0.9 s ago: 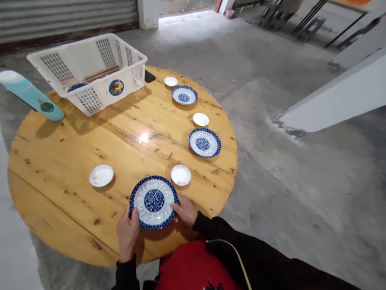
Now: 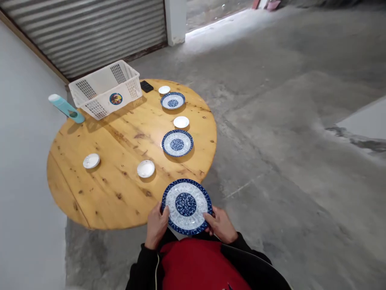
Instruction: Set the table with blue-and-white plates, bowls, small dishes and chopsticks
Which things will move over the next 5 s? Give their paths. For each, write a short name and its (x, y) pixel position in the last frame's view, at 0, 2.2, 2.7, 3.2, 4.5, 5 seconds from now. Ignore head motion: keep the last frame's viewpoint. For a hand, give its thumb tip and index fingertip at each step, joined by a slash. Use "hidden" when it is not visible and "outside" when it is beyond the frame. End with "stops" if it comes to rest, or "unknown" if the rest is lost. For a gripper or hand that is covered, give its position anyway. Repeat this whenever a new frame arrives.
blue-and-white plate: (186, 206) (180, 145) (178, 146) (177, 146) (260, 115) (228, 99)
left hand: (167, 206)/(168, 210) (169, 151)/(166, 156) (166, 151)/(162, 155) (166, 150)/(167, 154) (241, 121)/(242, 123) (216, 107)/(216, 109)
right hand: (202, 212)/(203, 215) (192, 142)/(191, 140) (189, 142)/(187, 137) (186, 140)/(185, 141) (273, 109)/(272, 116) (236, 91)/(238, 98)

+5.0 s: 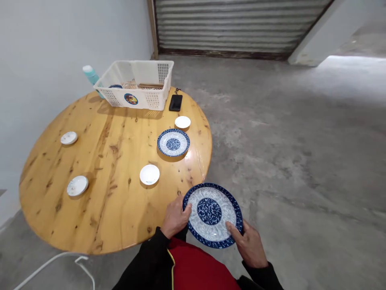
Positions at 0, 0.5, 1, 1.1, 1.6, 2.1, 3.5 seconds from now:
blue-and-white plate: (211, 213) (198, 172) (183, 145) (182, 145) (180, 144) (175, 145) (183, 150)
left hand: (189, 204)/(188, 205) (180, 170)/(179, 175) (169, 151)/(167, 152) (167, 151)/(166, 151) (168, 150)/(166, 150) (162, 152)/(163, 153) (172, 147)/(171, 152)
right hand: (227, 220)/(228, 226) (213, 171)/(215, 176) (195, 142)/(195, 144) (192, 140)/(193, 142) (190, 139)/(191, 140) (185, 140)/(183, 135) (189, 144)/(189, 146)

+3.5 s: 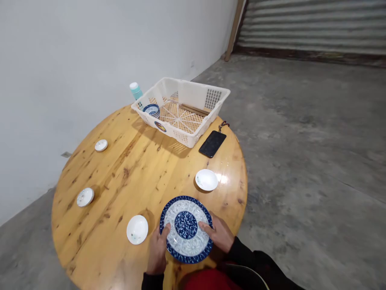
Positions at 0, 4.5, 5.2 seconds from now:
blue-and-white plate: (186, 228) (186, 126) (187, 125)
right hand: (199, 222)/(200, 220) (190, 121)/(187, 120) (191, 122)/(191, 121)

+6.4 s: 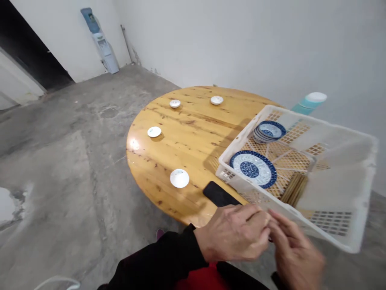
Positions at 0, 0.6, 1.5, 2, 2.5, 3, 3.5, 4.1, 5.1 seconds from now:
left hand: (268, 230)/(267, 224) (112, 218)/(120, 212) (92, 163)/(99, 164) (87, 141)/(94, 144) (105, 121)/(110, 125) (123, 109)/(127, 113) (136, 90)/(140, 95) (149, 87)/(149, 91) (198, 85)/(196, 87)
right hand: (268, 221)/(267, 213) (127, 223)/(132, 221) (98, 169)/(96, 169) (92, 151)/(92, 149) (108, 126)/(108, 126) (123, 112)/(124, 114) (134, 99)/(136, 99) (148, 96)/(148, 96) (162, 94)/(163, 99)

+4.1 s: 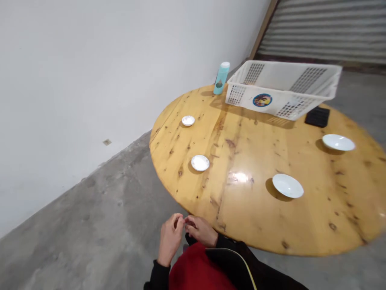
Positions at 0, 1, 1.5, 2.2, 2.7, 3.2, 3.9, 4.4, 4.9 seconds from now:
small white dish: (188, 121) (188, 121) (190, 119) (200, 151) (202, 160) (202, 161) (198, 182) (224, 233) (263, 289)
left hand: (181, 218)/(185, 220) (176, 134)/(177, 137) (186, 118)/(185, 123) (192, 145)/(192, 147) (195, 154)/(196, 154) unknown
right hand: (188, 229)/(183, 228) (193, 185)/(192, 188) (189, 180)/(189, 186) (208, 160)/(208, 165) (207, 164)/(209, 166) (207, 164)/(210, 165) (200, 188)/(199, 188) (231, 246)/(228, 241) outside

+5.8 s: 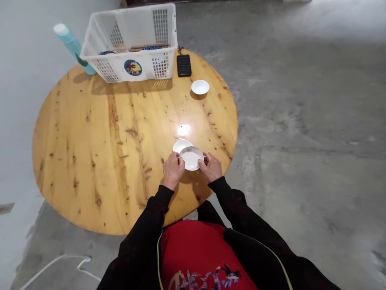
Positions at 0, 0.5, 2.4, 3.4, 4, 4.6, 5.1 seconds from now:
small white dish: (192, 158) (183, 149) (270, 157) (244, 97) (209, 85) (200, 84) (198, 88)
left hand: (179, 159)/(181, 158) (174, 152)/(174, 151) (261, 157)/(261, 157) (239, 99)/(238, 101) (205, 88)/(201, 88) (199, 87)/(195, 88) (197, 91)/(190, 91)
right hand: (200, 160)/(198, 155) (192, 148)/(189, 143) (282, 153)/(270, 157) (251, 92)/(244, 99) (215, 81)/(207, 84) (205, 81)/(199, 84) (201, 84)/(196, 87)

